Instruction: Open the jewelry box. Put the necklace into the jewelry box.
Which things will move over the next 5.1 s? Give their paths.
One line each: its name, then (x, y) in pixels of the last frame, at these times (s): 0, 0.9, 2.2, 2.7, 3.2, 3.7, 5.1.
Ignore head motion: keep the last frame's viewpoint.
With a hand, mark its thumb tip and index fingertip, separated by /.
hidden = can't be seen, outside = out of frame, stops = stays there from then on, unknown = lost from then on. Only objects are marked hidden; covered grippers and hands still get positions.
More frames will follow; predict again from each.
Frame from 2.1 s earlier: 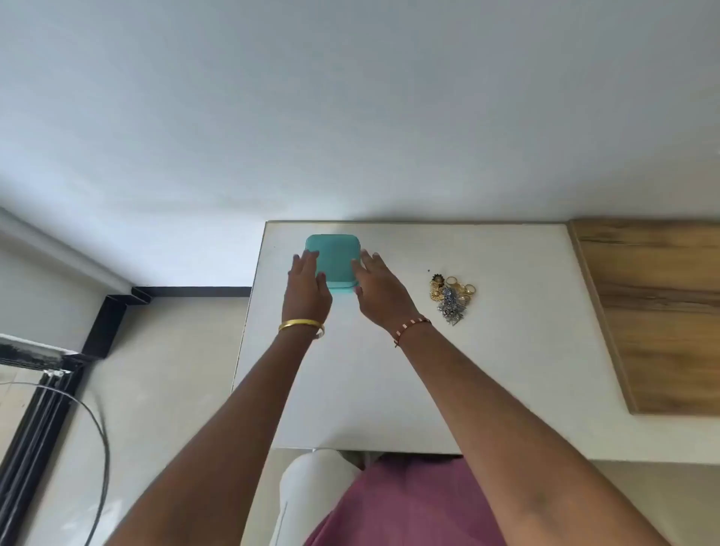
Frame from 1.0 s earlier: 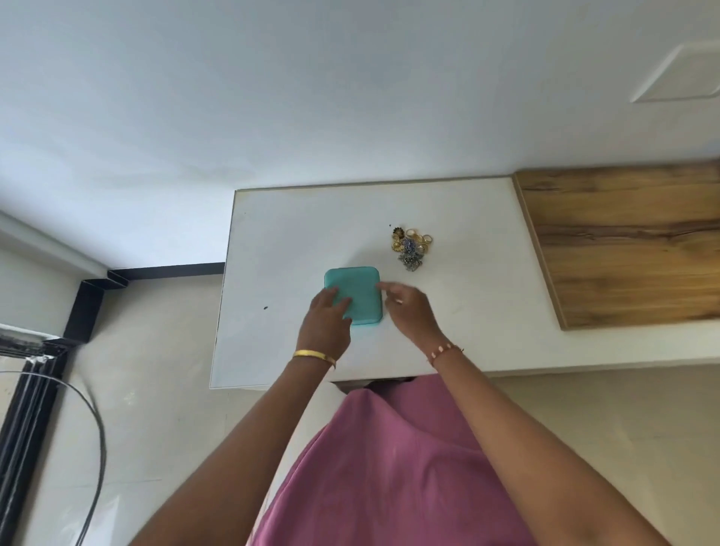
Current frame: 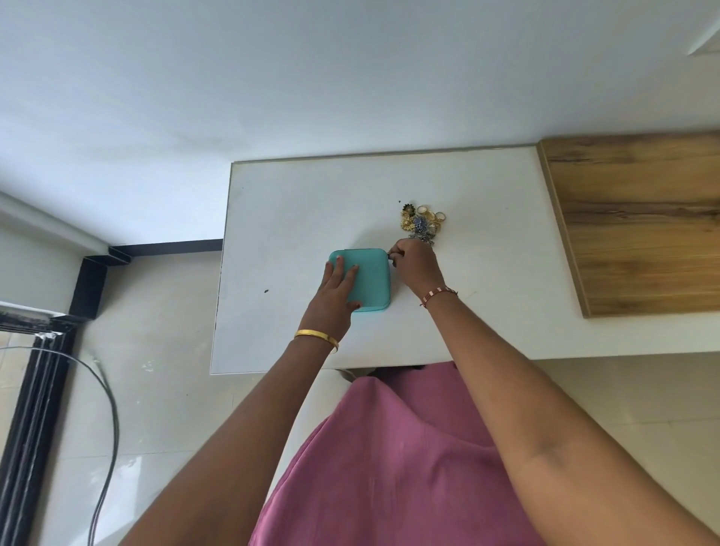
left hand: (353, 297)/(351, 259) (342, 289)/(344, 255) (350, 317)/(348, 324) (320, 273)/(318, 273) (331, 248)/(339, 246) (326, 309)/(329, 281) (340, 310)/(330, 294)
right hand: (399, 254)/(392, 258) (394, 292)/(387, 281) (375, 306)/(372, 280) (389, 317)/(380, 290) (382, 324)/(379, 292) (374, 326)/(372, 285) (379, 211)/(381, 209)

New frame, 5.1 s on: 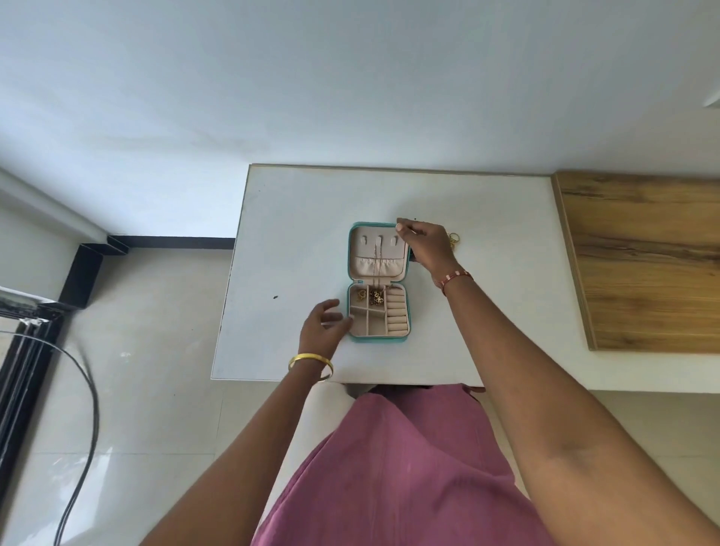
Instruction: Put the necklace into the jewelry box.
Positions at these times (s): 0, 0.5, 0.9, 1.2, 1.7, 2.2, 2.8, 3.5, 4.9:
necklace with dark ornate pendant: (377, 293) (377, 293) (376, 294) (372, 254) (374, 252) (378, 288) (380, 282) (376, 284) (386, 277)
left hand: (350, 323)/(340, 305) (349, 263)/(357, 260) (346, 259)/(355, 254) (345, 259)/(353, 254) (348, 262)/(353, 257) (350, 262)/(353, 256) (354, 266)/(356, 259) stops
right hand: (398, 228)/(398, 225) (407, 234)/(407, 231) (379, 256)/(386, 256) (379, 256)/(382, 254) (379, 250)/(384, 250) (387, 244)/(388, 250) (399, 230)/(398, 229) (388, 233)/(387, 233) (384, 268)/(393, 267)

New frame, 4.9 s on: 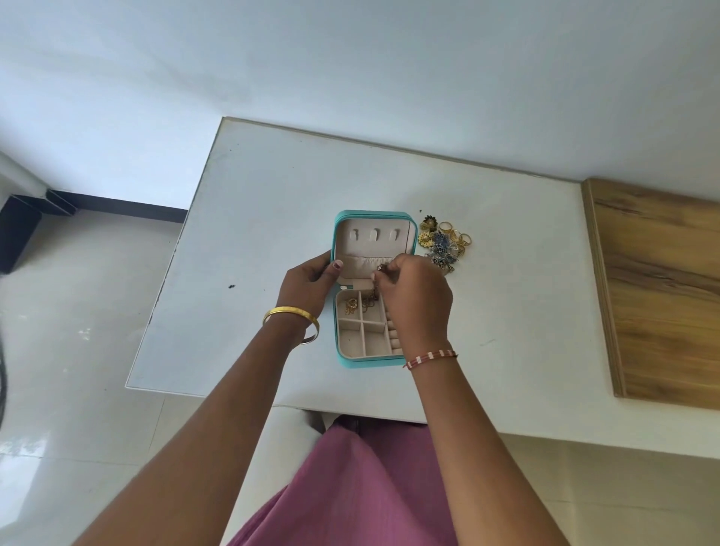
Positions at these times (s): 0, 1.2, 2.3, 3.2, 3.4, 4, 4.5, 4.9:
teal jewelry box: (369, 287) (373, 287) (371, 291) (370, 291) (371, 290) (371, 271) (368, 284) (372, 293)
necklace with dark ornate pendant: (378, 276) (434, 300) (408, 302) (452, 333) (466, 325) stops
gold necklace with round pendant: (352, 304) (352, 304) (352, 304) (352, 304) (352, 304) (354, 302) (356, 301) (455, 284)
right hand: (377, 264)/(388, 265) (450, 303)/(442, 316) (411, 297)/(411, 302) (460, 305)/(458, 302) (461, 303)/(456, 298) (356, 305)/(349, 313) (367, 300)/(365, 302) (466, 276)/(469, 276)

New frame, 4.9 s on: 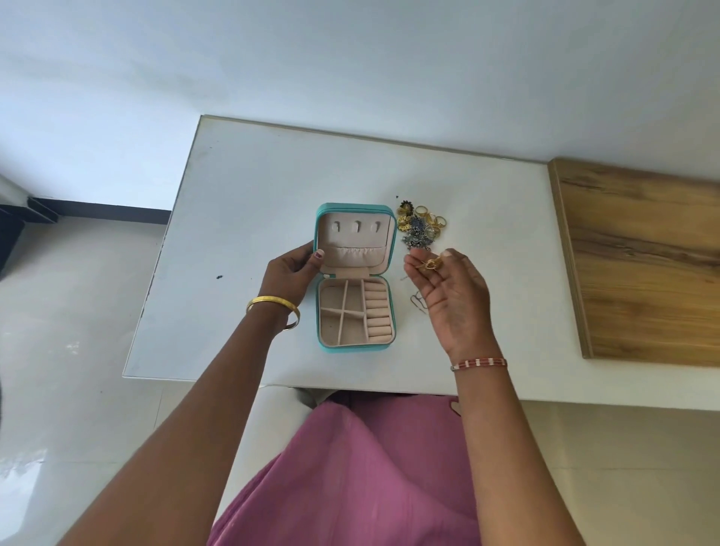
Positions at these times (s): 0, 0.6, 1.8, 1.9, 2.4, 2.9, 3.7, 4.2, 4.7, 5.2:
teal jewelry box: (354, 276) (353, 275) (325, 261) (324, 257) (321, 243) (323, 253) stops
gold necklace with round pendant: (432, 263) (415, 285) (427, 297) (427, 297) (427, 297) (427, 297) (407, 289) (416, 284) (428, 252) (426, 259)
left hand: (321, 248)/(320, 238) (319, 251)/(320, 242) (285, 245)/(289, 238) (283, 241)/(285, 235) (289, 236)/(283, 219) (291, 266)/(301, 249) (404, 307)/(411, 296) (411, 312)/(427, 303) (431, 277)/(440, 264) (401, 306)/(420, 277)
right hand: (438, 253)/(440, 252) (428, 282)/(420, 272) (350, 233)/(357, 267) (349, 231)/(356, 265) (341, 231)/(345, 244) (372, 253)/(377, 259) (436, 295)/(433, 287) (451, 286)/(445, 284) (468, 255)/(455, 254) (490, 278)/(489, 293)

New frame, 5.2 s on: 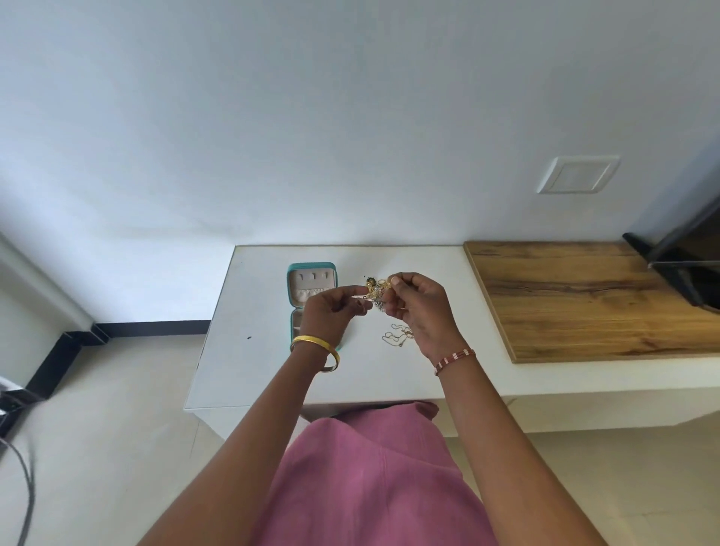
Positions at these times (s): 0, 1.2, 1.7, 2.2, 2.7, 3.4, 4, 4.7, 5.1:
gold necklace with round pendant: (376, 295) (333, 296) (329, 307) (326, 308) (332, 325) (338, 346) (342, 328) (350, 325) (341, 320)
left hand: (355, 305)/(363, 291) (319, 280)/(338, 275) (264, 278)/(278, 264) (317, 301)/(336, 295) (321, 313)/(336, 301) (315, 303)/(326, 291) (288, 321)/(292, 312) (326, 368)/(325, 370) (321, 368)/(320, 367)
right hand: (391, 280)/(388, 282) (343, 304)/(338, 306) (385, 300)/(381, 308) (341, 310)/(335, 302) (344, 310)/(343, 317) (354, 291)/(356, 308) (408, 302)/(403, 300) (387, 310)/(381, 311) (374, 314)/(373, 316)

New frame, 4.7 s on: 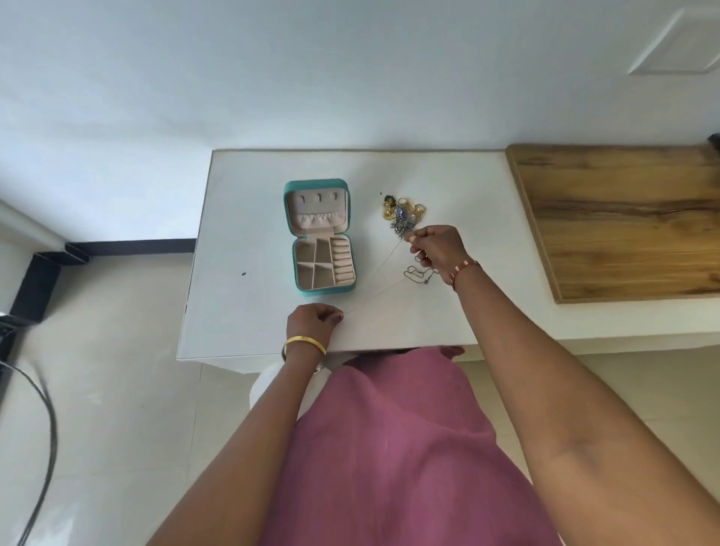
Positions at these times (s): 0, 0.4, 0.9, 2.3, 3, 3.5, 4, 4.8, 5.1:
necklace with dark ornate pendant: (420, 274) (420, 274) (420, 274) (433, 254) (439, 240) (430, 262) (402, 281) (408, 277) (416, 277)
gold necklace with round pendant: (377, 281) (362, 268) (360, 289) stops
left hand: (339, 311)/(337, 312) (332, 310)/(331, 308) (327, 306)/(326, 307) (417, 255)/(429, 252) (386, 224)/(390, 240) (377, 268)/(385, 248) (387, 275)/(392, 248) (400, 279)/(404, 260) (401, 276)/(402, 267)
right hand: (412, 241)/(404, 243) (393, 243)/(391, 246) (404, 232)/(396, 236) (443, 235)/(438, 238) (497, 191)/(498, 191) (484, 233)/(482, 227) (416, 266)/(416, 266) (417, 271)/(417, 272) (428, 271)/(428, 283)

